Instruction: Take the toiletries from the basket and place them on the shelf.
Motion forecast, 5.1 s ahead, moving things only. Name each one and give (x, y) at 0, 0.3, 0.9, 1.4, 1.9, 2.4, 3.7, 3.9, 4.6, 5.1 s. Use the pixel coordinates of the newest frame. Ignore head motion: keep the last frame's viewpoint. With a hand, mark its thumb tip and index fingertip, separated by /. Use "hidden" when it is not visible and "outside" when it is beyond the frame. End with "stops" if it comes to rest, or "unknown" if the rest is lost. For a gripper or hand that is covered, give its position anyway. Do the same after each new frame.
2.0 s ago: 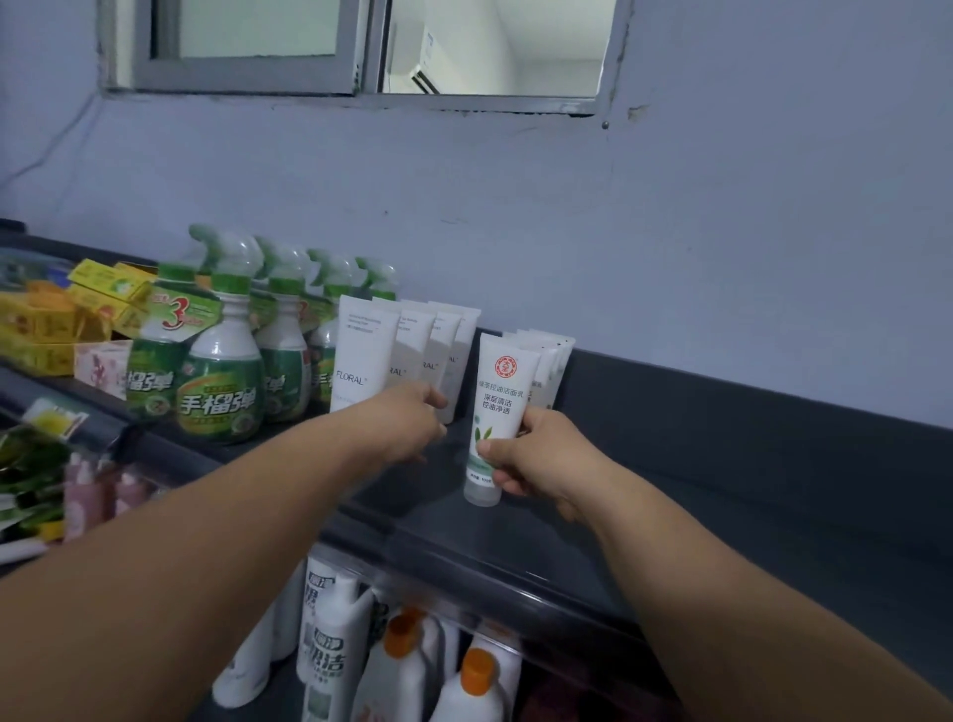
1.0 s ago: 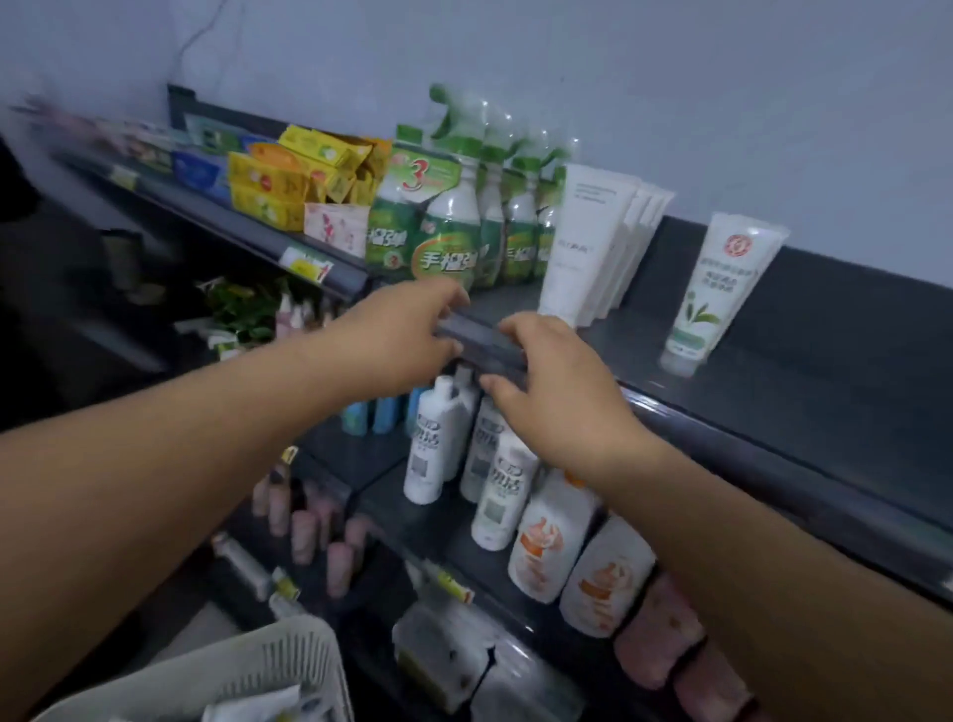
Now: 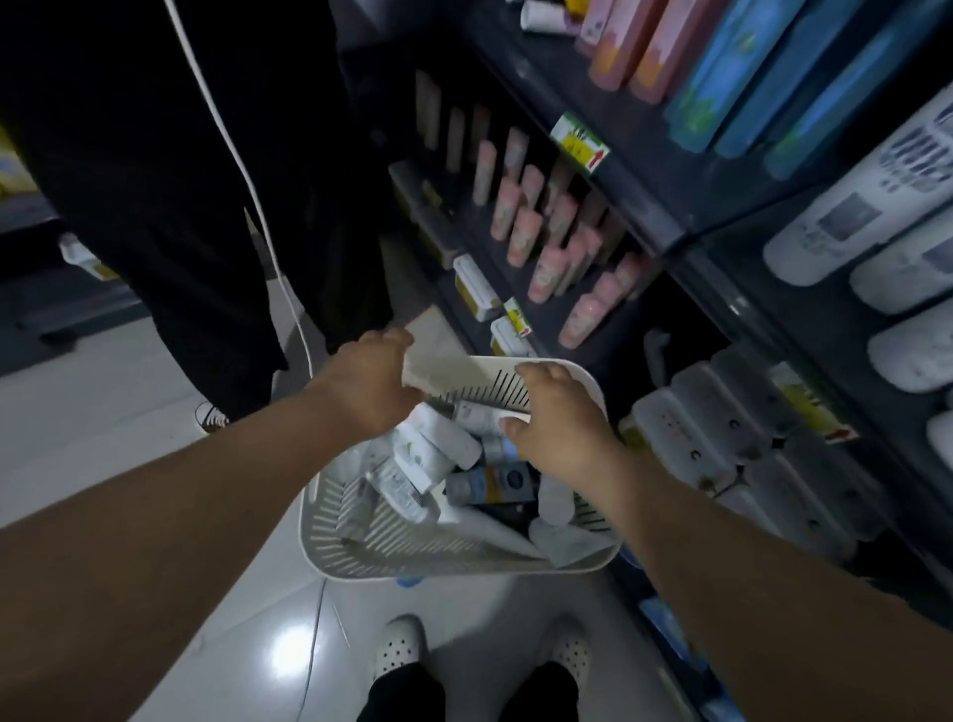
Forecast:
white FLORAL tube: (444, 433) (444, 433) (419, 407) (468, 359) outside hidden hidden hidden hidden hidden
white green-tea cleanser tube: hidden hidden hidden (403, 378) outside hidden hidden hidden hidden hidden
left hand: (424, 386)/(409, 327) (396, 430)/(384, 401) (369, 448)/(375, 417) (403, 417)/(413, 392) (665, 93)/outside unknown
right hand: (502, 415)/(518, 364) (459, 437)/(473, 406) (431, 437)/(447, 421) (462, 386)/(458, 369) (813, 91)/(765, 56) unknown

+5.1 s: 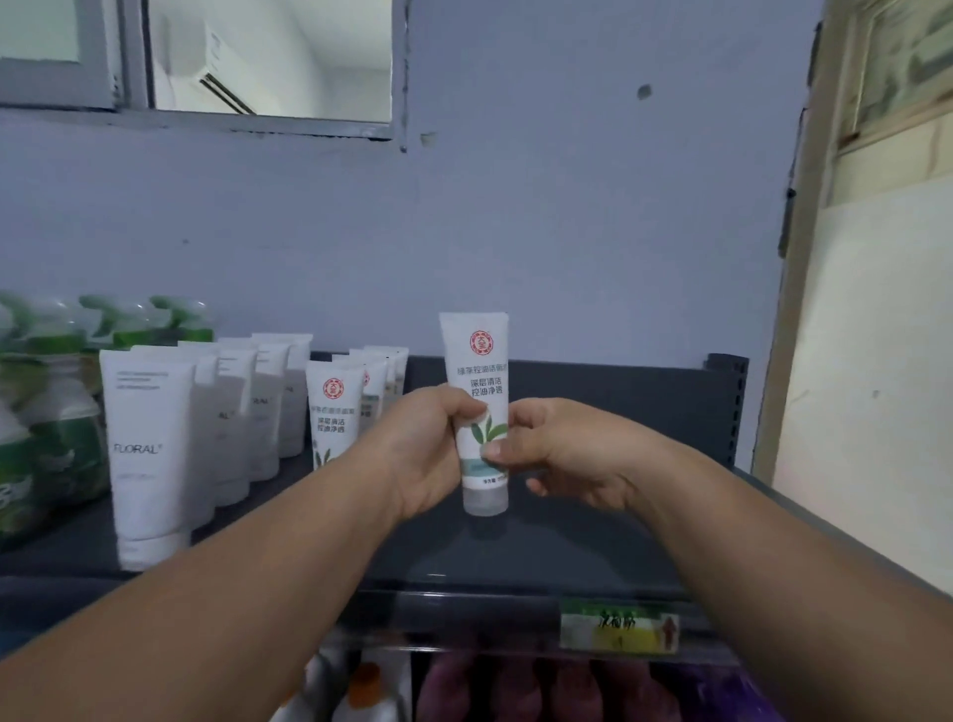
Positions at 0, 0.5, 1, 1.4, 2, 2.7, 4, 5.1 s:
white green-tea cleanser tube: (479, 412) (528, 403) (452, 398) (399, 431) (320, 458) (315, 447) stops
left hand: (481, 419)/(510, 398) (473, 471)/(476, 437) (423, 356)/(412, 364) (305, 454)/(306, 449) (273, 522)/(299, 512) (119, 590)/(137, 549) unknown
right hand: (481, 454)/(467, 435) (520, 434)/(514, 418) (441, 434)/(435, 417) (380, 477)/(374, 450) (297, 527)/(307, 479) (137, 645)/(155, 621) outside outside

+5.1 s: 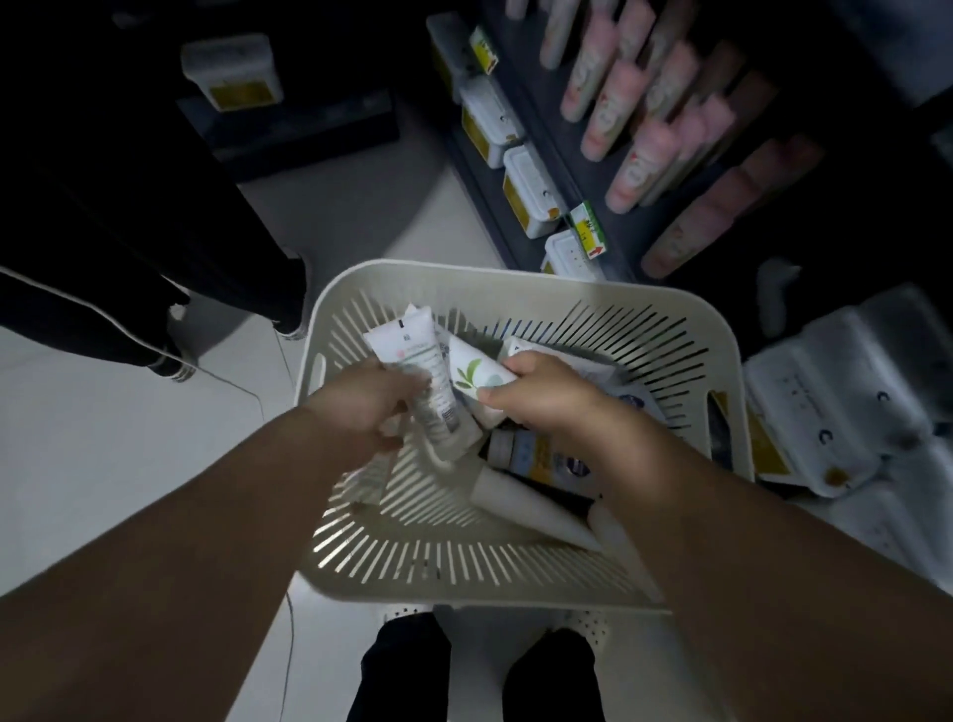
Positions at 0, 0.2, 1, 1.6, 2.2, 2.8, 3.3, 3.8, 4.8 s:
white green-tea cleanser tube: (424, 381) (445, 338) hidden hidden hidden hidden hidden hidden hidden
white green-tea cleanser tube: (476, 377) (519, 357) hidden hidden hidden hidden hidden hidden hidden
left hand: (429, 380)/(434, 376) (439, 310)/(464, 325) unknown
right hand: (475, 386)/(492, 370) (507, 367)/(509, 353) unknown

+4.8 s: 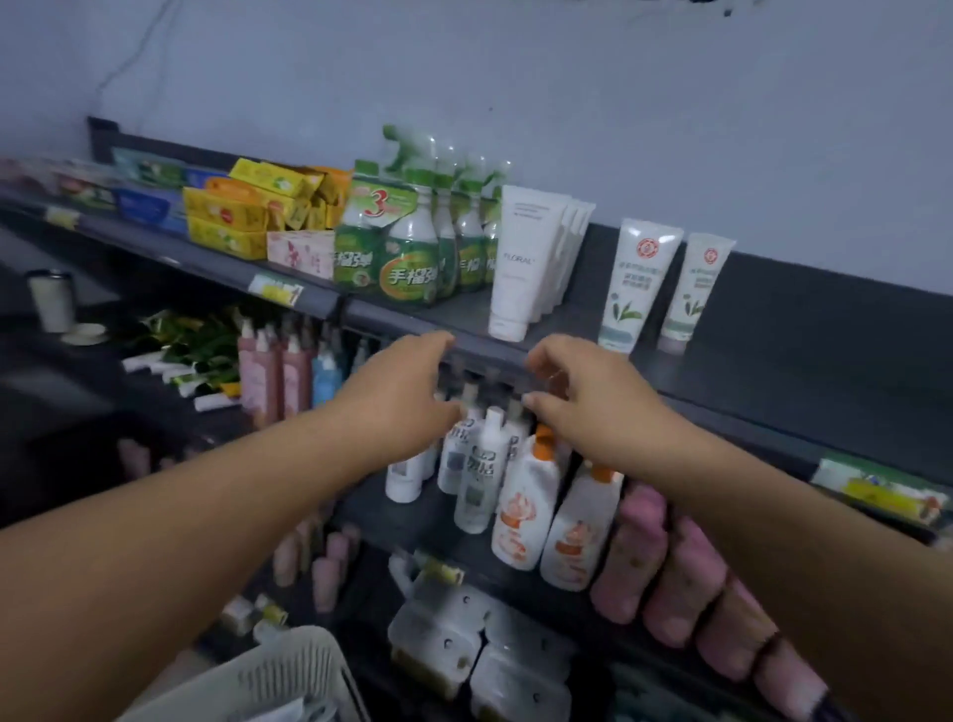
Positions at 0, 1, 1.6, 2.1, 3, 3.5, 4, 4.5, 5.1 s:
short white tube with blue logo: hidden hidden outside outside outside (149, 532) (270, 387) (507, 329) (776, 312)
short white tube with blue logo: hidden hidden outside outside (174, 714) (221, 524) (337, 406) (587, 362) (881, 322)
left hand: (473, 400)/(455, 328) (149, 701)/(135, 623) outside outside (158, 706)/(132, 706) (168, 555)/(193, 518) (286, 417)/(298, 378) (518, 360)/(530, 329) (798, 342)/(785, 306)
right hand: (524, 393)/(523, 364) (238, 693)/(245, 629) outside outside outside/(154, 713) (218, 538)/(208, 509) (331, 418)/(328, 383) (575, 375)/(561, 335) (856, 337)/(847, 306)

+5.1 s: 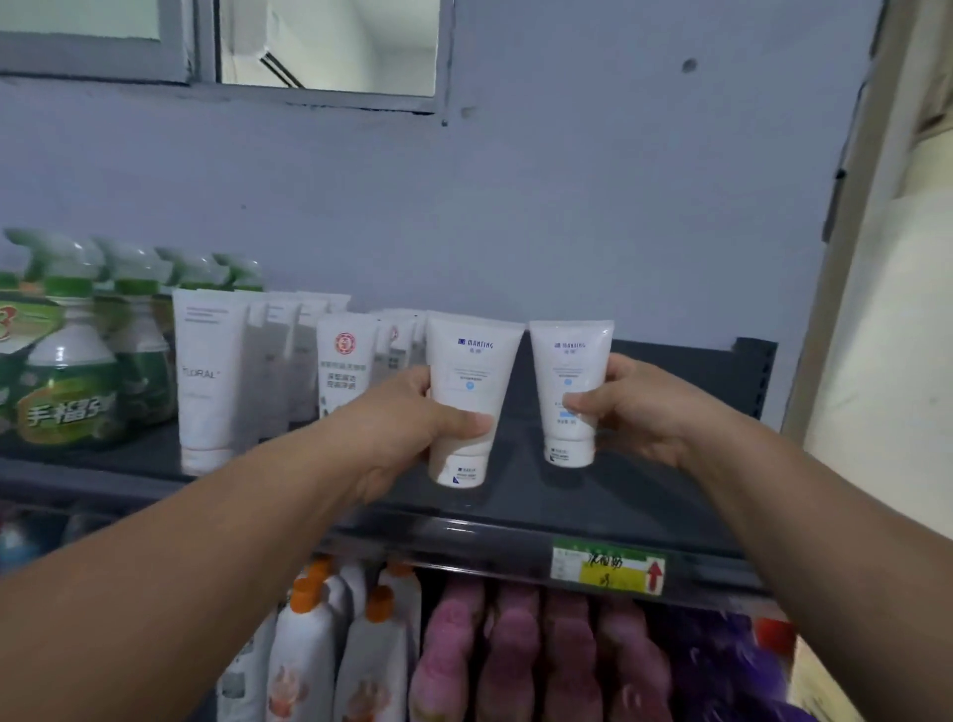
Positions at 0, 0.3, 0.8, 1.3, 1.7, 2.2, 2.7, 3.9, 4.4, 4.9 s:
short white tube with blue logo: (469, 399) (531, 378) (525, 373) (527, 385) (535, 396) (531, 381) stops
short white tube with blue logo: (569, 392) (599, 368) (566, 372) (579, 369) (569, 353) stops
left hand: (489, 430)/(483, 389) (549, 399)/(543, 373) (539, 392)/(534, 367) (540, 409)/(535, 384) (547, 425)/(531, 402) (534, 451)/(495, 389) (124, 617)/(118, 489) outside outside outside
right hand: (563, 407)/(552, 376) (578, 389)/(570, 368) (534, 400)/(532, 378) (549, 399)/(545, 392) (562, 410)/(563, 401) (561, 447)/(563, 422) (198, 588)/(228, 488) outside outside outside

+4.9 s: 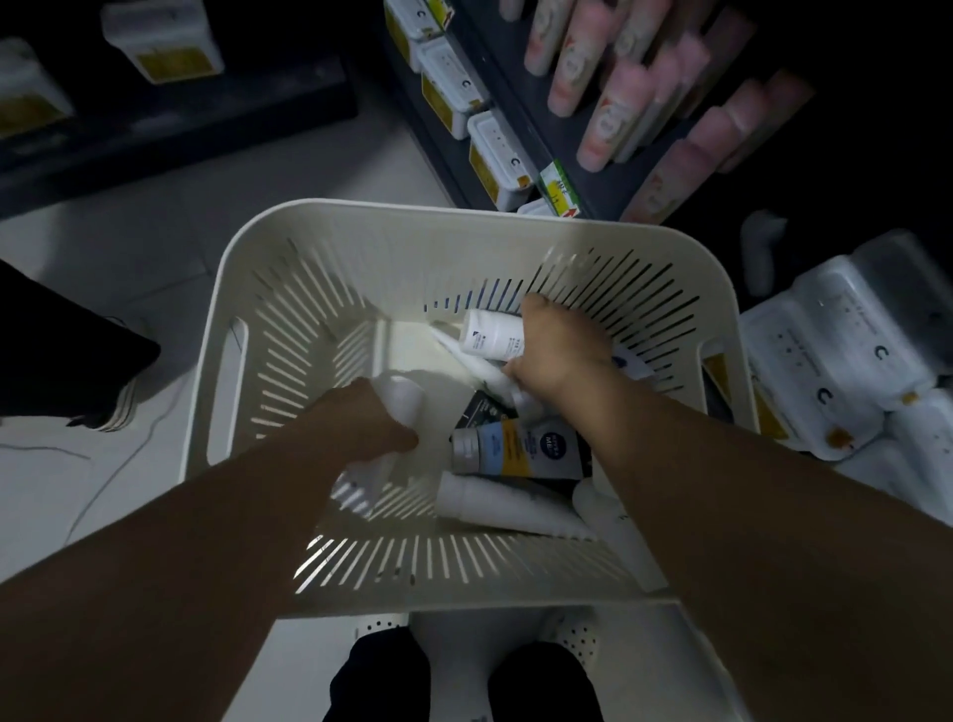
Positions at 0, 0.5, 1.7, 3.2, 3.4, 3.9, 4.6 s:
short white tube with blue logo: (378, 442) (391, 316) hidden hidden hidden hidden hidden
short white tube with blue logo: (506, 336) (522, 295) hidden hidden hidden hidden hidden
left hand: (416, 442)/(373, 403) (433, 256)/(445, 229) unknown
right hand: (507, 365)/(528, 319) (492, 266)/(507, 157) unknown

